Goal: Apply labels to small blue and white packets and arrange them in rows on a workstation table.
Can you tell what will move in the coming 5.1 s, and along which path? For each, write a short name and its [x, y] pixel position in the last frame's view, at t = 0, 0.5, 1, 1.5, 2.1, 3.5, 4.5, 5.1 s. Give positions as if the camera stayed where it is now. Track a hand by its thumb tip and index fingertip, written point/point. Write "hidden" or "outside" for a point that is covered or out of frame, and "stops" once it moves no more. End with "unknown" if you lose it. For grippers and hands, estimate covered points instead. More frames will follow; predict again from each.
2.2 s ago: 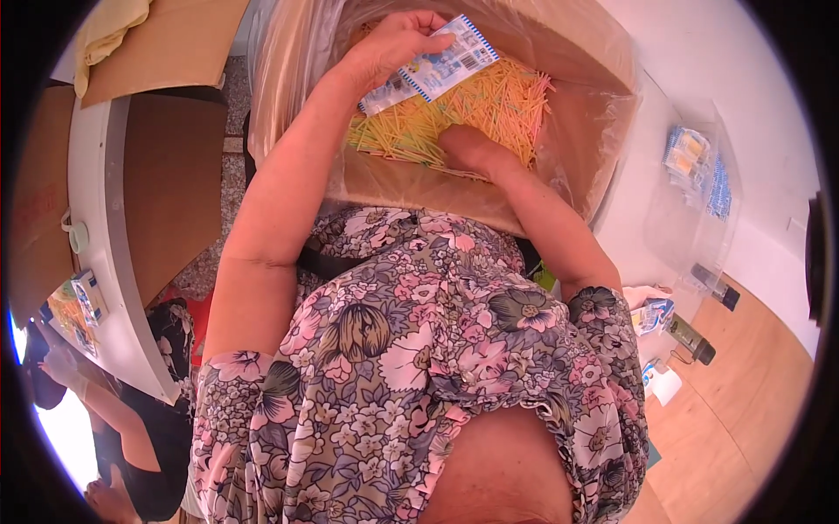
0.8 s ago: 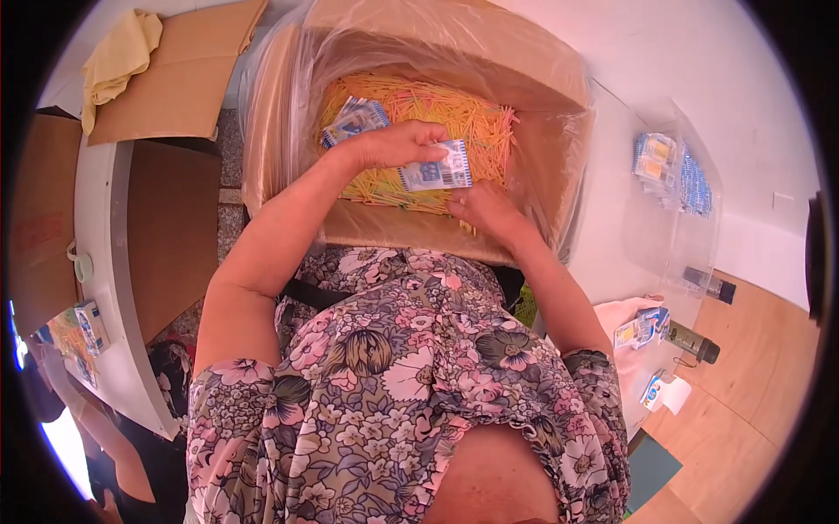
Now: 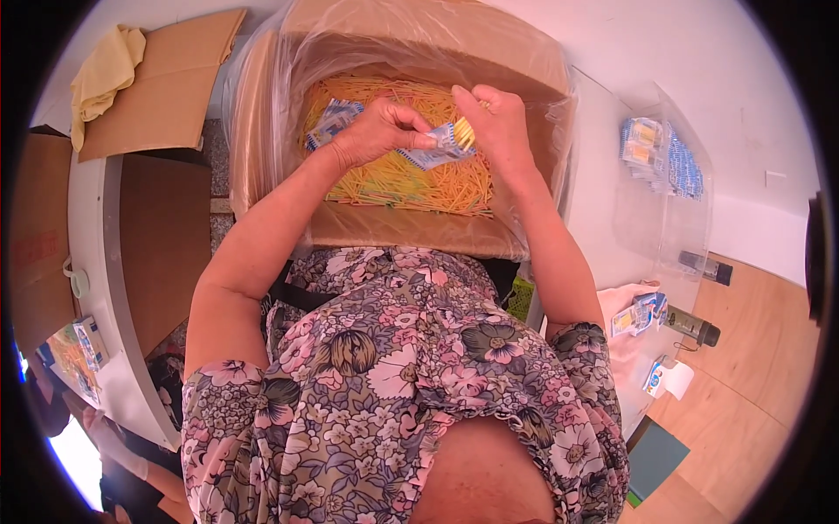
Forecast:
blue and white packet: [434, 145] [431, 130] [436, 136] [630, 306] [620, 324] stops
blue and white packet: hidden hidden hidden hidden [350, 126] [392, 95] [428, 191] [437, 177]
bundle of yellow sticks: [467, 130] [448, 114] [442, 135] [625, 306] hidden hidden hidden hidden
left hand: [430, 141]/[432, 139] [428, 121]/[436, 124] [422, 125]/[430, 126] [362, 118]/[353, 101] [336, 112]/[332, 100] [393, 90]/[392, 98] [433, 177]/[435, 174] [438, 163]/[437, 161]
right hand: [455, 96]/[468, 114] [461, 112]/[463, 96] [450, 147]/[460, 110] [637, 305]/[653, 292] [646, 335]/[660, 336] [426, 184]/[424, 180] [458, 123]/[456, 122] [455, 120]/[459, 132]

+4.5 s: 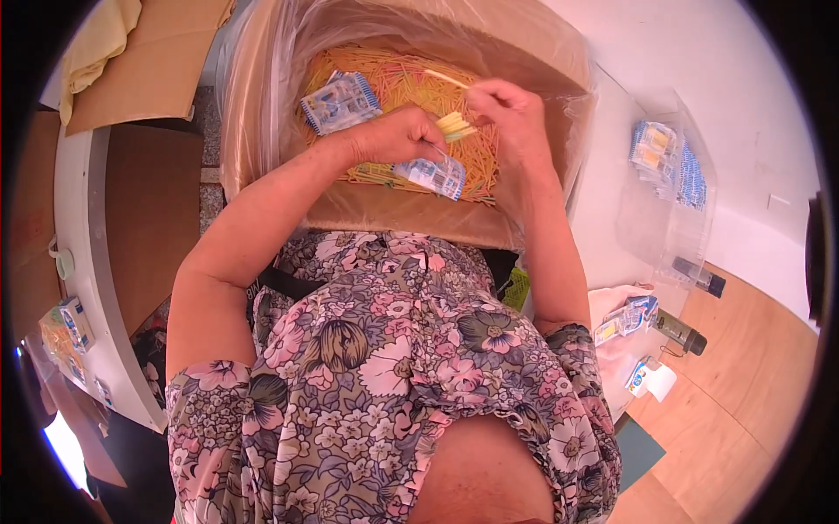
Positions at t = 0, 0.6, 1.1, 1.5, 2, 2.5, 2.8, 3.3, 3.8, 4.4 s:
blue and white packet: [433, 174] [443, 160] [450, 127] [455, 122] [459, 120] [449, 108] [451, 118] [603, 258] [603, 334] [619, 325]
bundle of yellow sticks: [455, 126] [456, 112] [465, 196] [514, 156] [484, 105] [459, 103] [442, 125] [593, 260] [600, 334] hidden
left hand: [438, 160]/[440, 157] [444, 146]/[444, 143] [446, 122]/[444, 125] [443, 123]/[445, 119] [445, 131]/[449, 127] [445, 102]/[455, 105] [445, 106]/[455, 107] [365, 91]/[361, 68] [317, 87]/[318, 62] [390, 82]/[388, 77]
right hand: [470, 106]/[468, 105] [468, 102]/[469, 115] [458, 166]/[468, 167] [498, 120]/[506, 142] [470, 79]/[487, 95] [480, 105]/[482, 86] [463, 120]/[472, 91] [618, 256]/[631, 238] [614, 342]/[623, 334] [548, 199]/[552, 181]

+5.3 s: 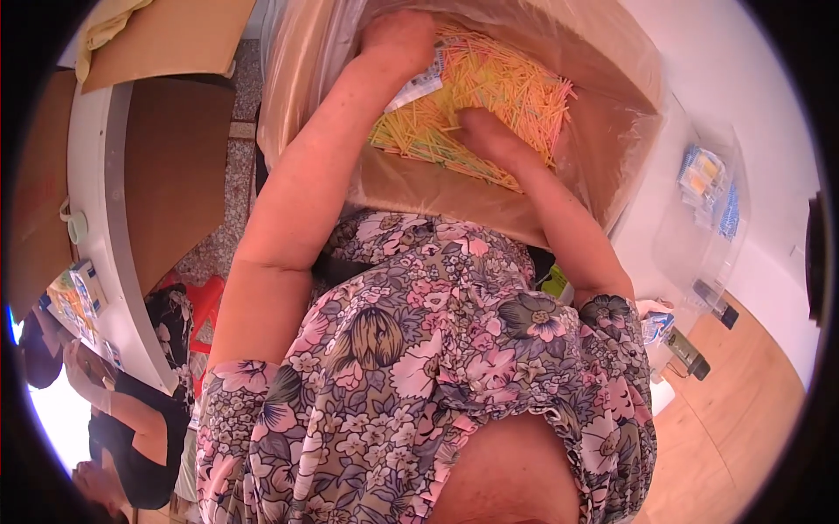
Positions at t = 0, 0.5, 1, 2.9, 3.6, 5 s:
blue and white packet: [430, 63] [457, 37] [473, 45] [465, 40] [491, 121] [508, 115]
bundle of yellow sticks: hidden [515, 64] hidden hidden [523, 70] [552, 152]
left hand: [426, 36]/[416, 35] [449, 24]/[434, 29] [463, 35]/[451, 37] [456, 33]/[454, 40] [506, 112]/[497, 117] [514, 104]/[516, 108]
right hand: [456, 130]/[458, 127] [508, 52]/[496, 58] [438, 157]/[446, 143] [487, 41]/[478, 44] [508, 49]/[484, 49] [540, 131]/[539, 128]

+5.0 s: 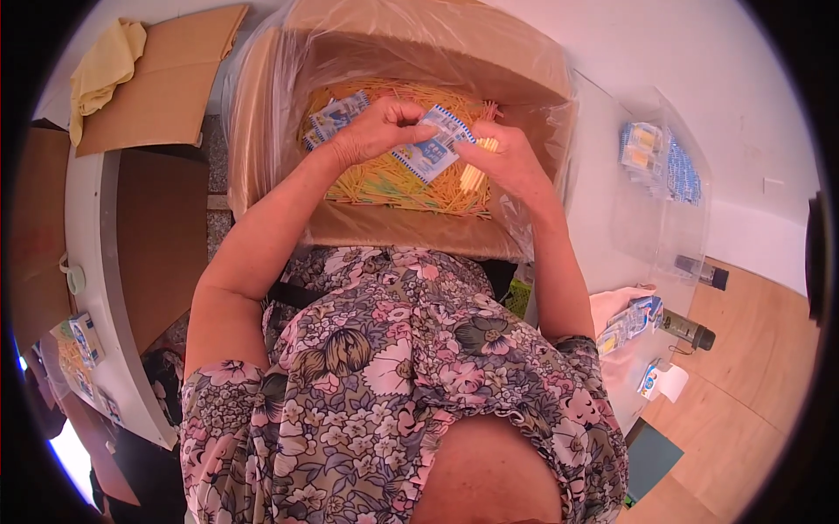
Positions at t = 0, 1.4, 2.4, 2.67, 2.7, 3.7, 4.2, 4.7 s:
blue and white packet: [433, 143] [474, 154] [619, 329] stops
blue and white packet: hidden hidden hidden [359, 108] [356, 107] [382, 89] [426, 162] [424, 134]
bundle of yellow sticks: hidden hidden hidden hidden hidden [387, 180] [433, 117] [453, 175]
left hand: [434, 132]/[438, 135] [408, 117]/[406, 112] [352, 128]/[346, 104] [336, 104]/[342, 96] [334, 103]/[340, 95] [377, 99]/[371, 96] [423, 171]/[424, 169] [426, 140]/[431, 138]
right hand: [460, 149]/[462, 147] [500, 160]/[507, 142] [652, 333]/[662, 329] [654, 277]/[660, 270] [633, 261]/[639, 252] [390, 189]/[389, 182] [423, 122]/[423, 129] [450, 155]/[456, 158]

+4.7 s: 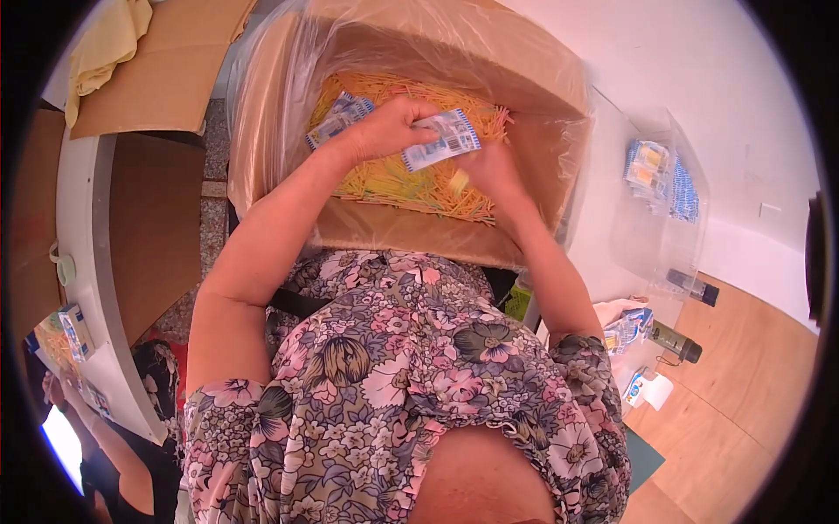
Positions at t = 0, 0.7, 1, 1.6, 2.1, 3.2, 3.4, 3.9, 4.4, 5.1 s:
blue and white packet: [440, 139] [453, 133] [458, 135] [465, 145] [469, 153] [607, 361] [605, 345] [614, 350] stops
blue and white packet: hidden hidden hidden hidden hidden hidden hidden [383, 121] [420, 74] [412, 94]
bundle of yellow sticks: [460, 179] [483, 208] [483, 193] [512, 157] [481, 131] [596, 359] [597, 344] hidden hidden hidden
left hand: [439, 144]/[444, 141] [440, 119]/[443, 121] [443, 119]/[446, 126] [444, 136]/[447, 131] [449, 141]/[452, 141] [317, 103]/[318, 88] [318, 98]/[319, 82] [375, 109]/[373, 99] [398, 57]/[399, 54] [405, 71]/[401, 68]
right hand: [459, 159]/[464, 162] [477, 180]/[484, 191] [473, 165]/[475, 169] [511, 114]/[514, 137] [480, 109]/[492, 116] [613, 362]/[619, 353] [617, 350]/[627, 346] [449, 156]/[459, 141] [385, 163]/[391, 153] [441, 90]/[435, 90]

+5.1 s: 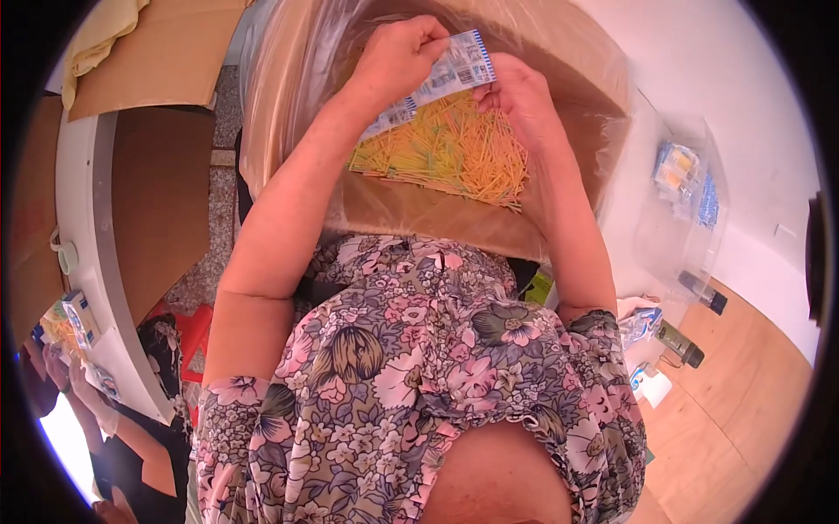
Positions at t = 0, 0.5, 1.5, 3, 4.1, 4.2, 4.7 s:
blue and white packet: [452, 67] [462, 36] [473, 154] [508, 130] [599, 343] [603, 340] hidden
bundle of yellow sticks: hidden hidden [505, 108] [502, 136] [597, 342] [602, 339] hidden
left hand: [447, 42]/[440, 38] [443, 37]/[437, 39] [474, 137]/[470, 139] [490, 126]/[491, 126] [338, 70]/[338, 55] [331, 68]/[330, 58] [442, 40]/[440, 45]
right hand: [484, 66]/[476, 65] [421, 149]/[413, 140] [490, 118]/[483, 112] [537, 106]/[542, 114] [615, 343]/[618, 341] [625, 341]/[632, 339] [444, 162]/[444, 159]

